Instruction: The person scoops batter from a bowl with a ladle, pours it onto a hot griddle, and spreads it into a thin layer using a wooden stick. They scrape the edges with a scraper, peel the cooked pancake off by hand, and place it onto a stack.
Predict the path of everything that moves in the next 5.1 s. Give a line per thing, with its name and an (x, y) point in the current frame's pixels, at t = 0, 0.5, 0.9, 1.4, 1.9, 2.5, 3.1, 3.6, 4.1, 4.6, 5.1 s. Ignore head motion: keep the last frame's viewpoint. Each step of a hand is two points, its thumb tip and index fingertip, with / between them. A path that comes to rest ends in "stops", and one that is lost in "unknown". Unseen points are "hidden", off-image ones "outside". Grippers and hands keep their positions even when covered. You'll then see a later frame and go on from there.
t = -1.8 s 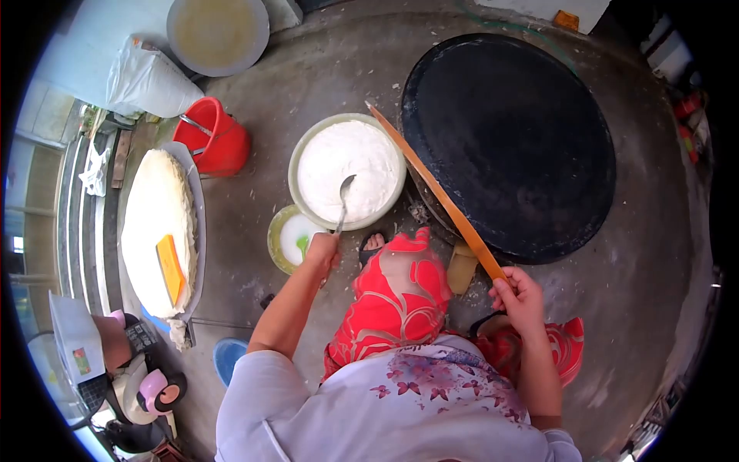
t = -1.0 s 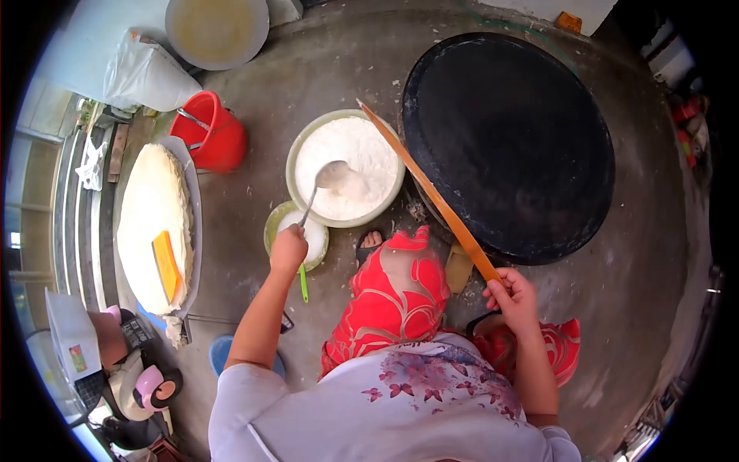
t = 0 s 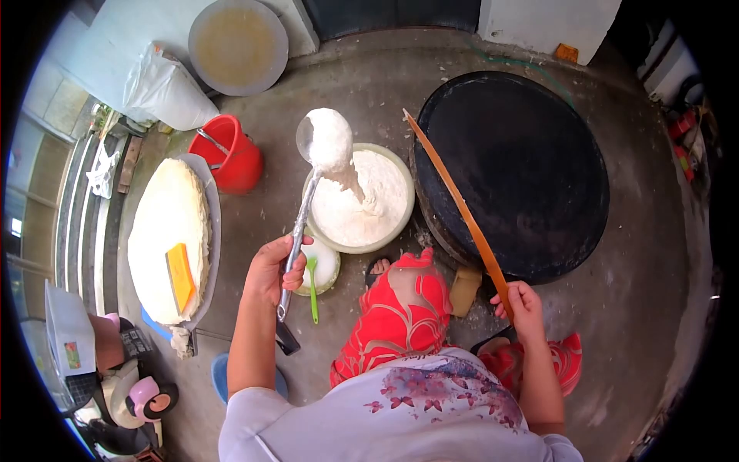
metal ladle: (307, 201) (310, 193) (305, 186) (302, 171) (364, 133) (433, 161) (435, 159) (439, 104) (396, 135) (360, 225) (363, 224)
long flat wooden stick: (464, 210) (463, 218) (472, 224) (472, 224) (499, 203) (488, 175) (495, 185) (487, 198) (480, 173) (501, 158) (508, 146)
left hand: (288, 236)/(306, 241) (292, 223)/(312, 229) (288, 214)/(309, 221) (282, 201)/(307, 209) (349, 174)/(366, 171) (435, 181)/(440, 178) (438, 189)/(440, 182) (428, 118)/(447, 120) (383, 155)/(408, 148) (354, 239)/(367, 231) (359, 241)/(370, 233)
right hand: (513, 287)/(503, 288) (507, 305)/(509, 290) (508, 306)/(510, 293) (509, 305)/(509, 298) (524, 288)/(530, 265) (520, 243)/(522, 219) (521, 240)/(522, 218) (525, 253)/(519, 229) (506, 218)/(500, 195) (519, 194)/(518, 174) (522, 177)/(520, 158)

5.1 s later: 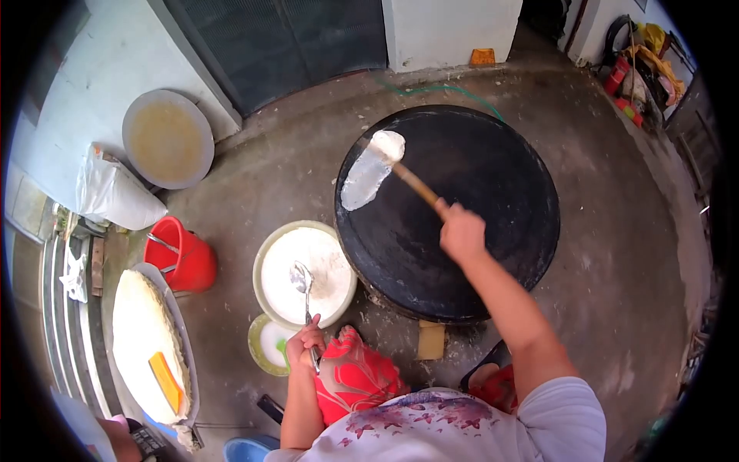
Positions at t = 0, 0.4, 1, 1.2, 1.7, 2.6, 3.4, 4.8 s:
metal ladle: (307, 310) (309, 311) (308, 311) (305, 309) (308, 308) (299, 307) (290, 305) (295, 311)
long flat wooden stick: (427, 194) (450, 181) (440, 189) (456, 178) (467, 181) (497, 190) (543, 197) (485, 209)
left hand: (308, 325)/(316, 315) (308, 325)/(316, 316) (308, 324)/(315, 315) (305, 324)/(314, 316) (306, 324)/(314, 315) (298, 322)/(307, 314) (288, 324)/(301, 313) (291, 324)/(307, 316)
right hand: (450, 221)/(443, 203) (463, 211)/(462, 191) (458, 224)/(457, 199) (465, 216)/(470, 191) (479, 219)/(481, 191) (490, 234)/(508, 207) (549, 210)/(547, 198) (500, 224)/(495, 214)

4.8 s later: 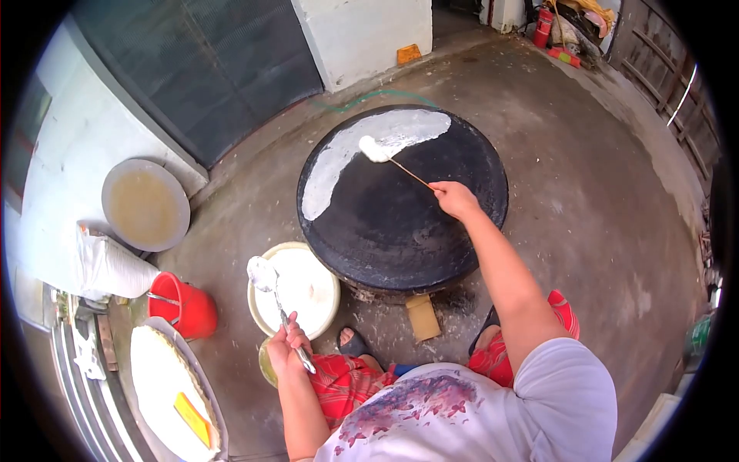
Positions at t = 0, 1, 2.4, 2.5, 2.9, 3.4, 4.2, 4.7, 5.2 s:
metal ladle: (282, 312) (282, 313) (273, 325) (272, 325) (267, 328) (267, 329) (271, 331) (277, 328) (282, 323)
long flat wooden stick: (423, 182) (401, 211) (394, 278) (375, 262) (340, 287) (355, 304) (374, 309) (397, 307) (455, 287)
left hand: (281, 325)/(293, 313) (281, 325)/(293, 316) (273, 336)/(285, 328) (273, 337)/(285, 329) (268, 341)/(279, 332) (267, 341)/(278, 332) (270, 340)/(281, 332) (275, 337)/(287, 330) (280, 333)/(293, 326)
right hand: (440, 190)/(434, 184) (419, 221)/(415, 213) (418, 321)/(416, 300) (393, 306)/(395, 283) (344, 303)/(342, 273) (355, 328)/(359, 295) (380, 338)/(388, 305) (400, 328)/(395, 300) (457, 311)/(456, 281)

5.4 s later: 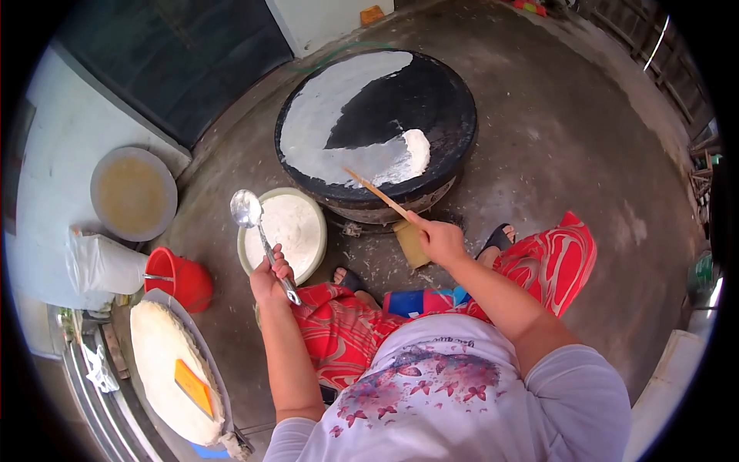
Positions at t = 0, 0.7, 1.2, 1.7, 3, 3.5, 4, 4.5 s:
metal ladle: (266, 244) (275, 230) (278, 221) (284, 214) (292, 200) (288, 209) (284, 216) hidden
long flat wooden stick: (406, 215) (461, 156) (464, 157) (481, 117) (457, 78) (439, 87) (419, 103) (430, 96)
left hand: (265, 255)/(276, 245) (274, 242)/(286, 232) (277, 233)/(289, 223) (282, 224)/(294, 216) (290, 214)/(301, 205) (286, 223)/(298, 214) (282, 229)/(294, 220) unknown
right hand: (424, 234)/(413, 212) (474, 180)/(468, 161) (493, 164)/(483, 142) (508, 131)/(496, 120) (468, 79)/(460, 74) (449, 94)/(442, 90) (438, 109)/(431, 105) (441, 110)/(434, 105)

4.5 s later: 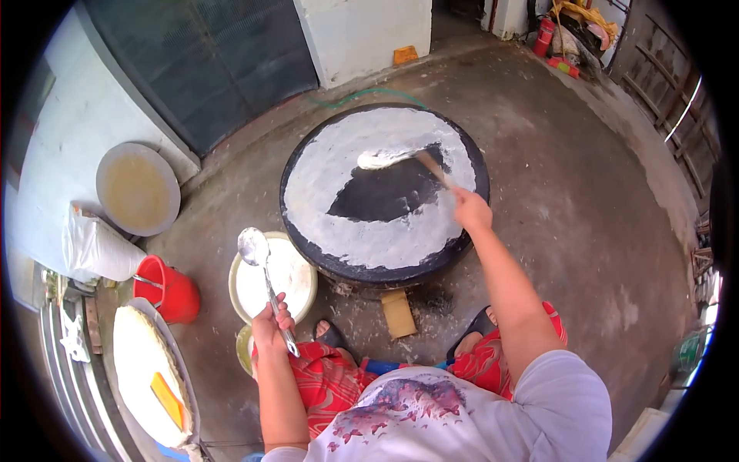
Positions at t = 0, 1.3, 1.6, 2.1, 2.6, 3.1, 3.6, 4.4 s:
long flat wooden stick: (446, 181) (407, 228) (399, 230) (418, 224) (420, 225) (466, 205) (471, 198) (443, 223)
right hand: (453, 200)/(448, 191) (419, 245)/(408, 226) (410, 250)/(401, 234) (428, 242)/(424, 222) (431, 250)/(427, 232) (469, 229)/(468, 211) (483, 208)/(477, 202) (458, 235)/(452, 227)

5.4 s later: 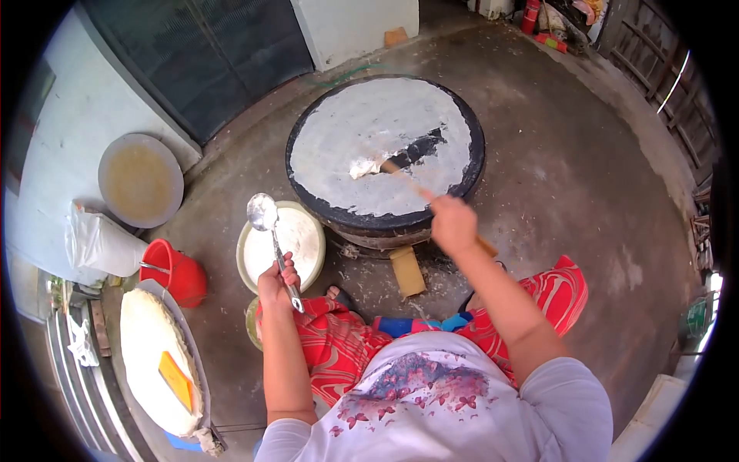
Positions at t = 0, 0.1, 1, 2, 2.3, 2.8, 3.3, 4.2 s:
metal ladle: (277, 248) hidden hidden (280, 249) (284, 248) (295, 244) (324, 251) (339, 222)
long flat wooden stick: (430, 196) (403, 216) (461, 184) (481, 182) (465, 190) (450, 206) (458, 215) (423, 218)
right hand: (438, 214)/(428, 198) (418, 230)/(407, 215) (469, 209)/(464, 190) (498, 194)/(492, 189) (479, 202)/(475, 195) (467, 219)/(462, 210) (460, 233)/(454, 223) (431, 231)/(426, 218)

